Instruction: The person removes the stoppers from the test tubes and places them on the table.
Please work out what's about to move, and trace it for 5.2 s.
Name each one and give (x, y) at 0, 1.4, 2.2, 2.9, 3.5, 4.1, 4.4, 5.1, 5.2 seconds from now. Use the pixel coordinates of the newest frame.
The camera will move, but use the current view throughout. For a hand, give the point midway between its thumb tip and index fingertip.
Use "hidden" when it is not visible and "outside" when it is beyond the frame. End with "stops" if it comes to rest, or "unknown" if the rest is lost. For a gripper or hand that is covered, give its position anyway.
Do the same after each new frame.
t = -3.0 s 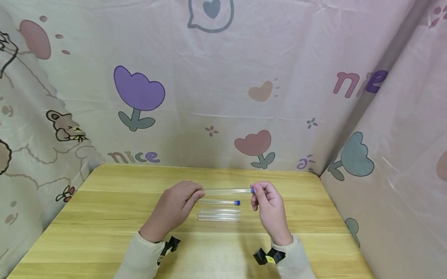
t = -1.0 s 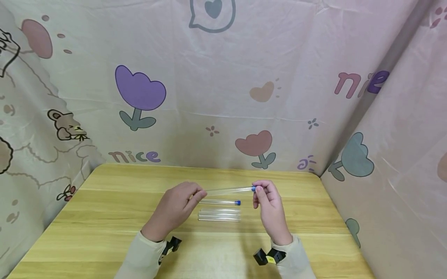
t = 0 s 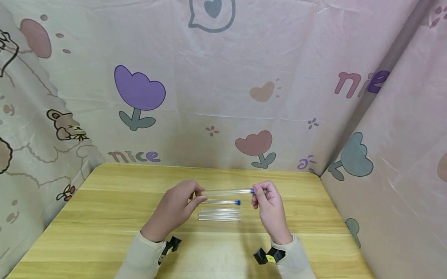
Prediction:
left hand: (200, 198) (201, 196) (201, 199) (197, 197) (196, 192) (195, 193) (196, 194) (186, 198) (187, 198)
right hand: (250, 189) (251, 187) (251, 189) (249, 189) (244, 197) (246, 195) stops

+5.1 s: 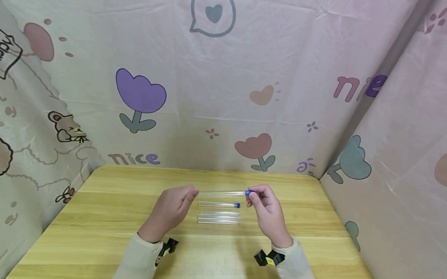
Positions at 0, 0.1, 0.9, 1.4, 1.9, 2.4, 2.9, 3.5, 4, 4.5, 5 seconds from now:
left hand: (186, 200) (187, 200) (200, 197) (196, 200) (198, 198) (199, 200) (198, 199) (189, 201) (198, 195) stops

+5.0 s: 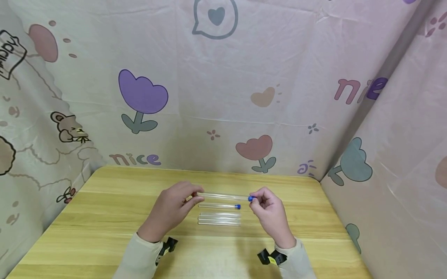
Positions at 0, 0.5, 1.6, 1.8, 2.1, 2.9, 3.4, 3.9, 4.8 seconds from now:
left hand: (198, 199) (192, 204) (204, 202) (201, 204) (198, 211) (200, 200) (200, 203) (197, 203) (195, 205)

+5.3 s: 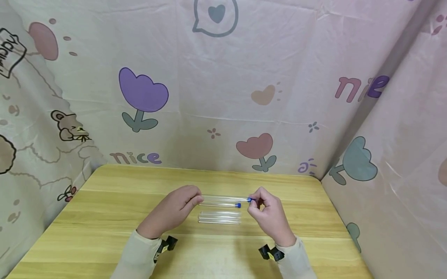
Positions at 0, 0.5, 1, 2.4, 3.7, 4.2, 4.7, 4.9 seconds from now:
clear test tube: (223, 199) (224, 197) (222, 195) (217, 194) (221, 209) stops
right hand: (247, 206) (247, 203) (242, 198) (246, 197) (250, 198) (247, 199) (243, 201) (243, 202)

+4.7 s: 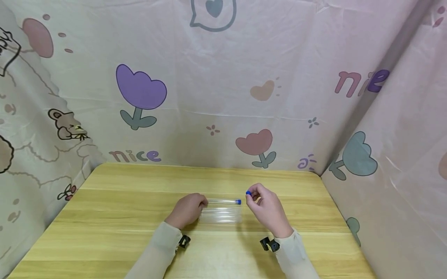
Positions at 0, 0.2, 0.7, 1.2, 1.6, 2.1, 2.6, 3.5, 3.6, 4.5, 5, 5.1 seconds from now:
blue stopper: (249, 193) (249, 194) (252, 192) (253, 193) (262, 190) (265, 195) (263, 198) (262, 202) (262, 202) hidden hidden hidden
left hand: (201, 207) (199, 201) (195, 189) (194, 190) (195, 191) stops
right hand: (243, 198) (243, 198) (246, 197) (247, 197) (257, 194) (261, 197) (259, 199) (259, 200) (260, 199) (242, 186) (238, 191) (239, 192)

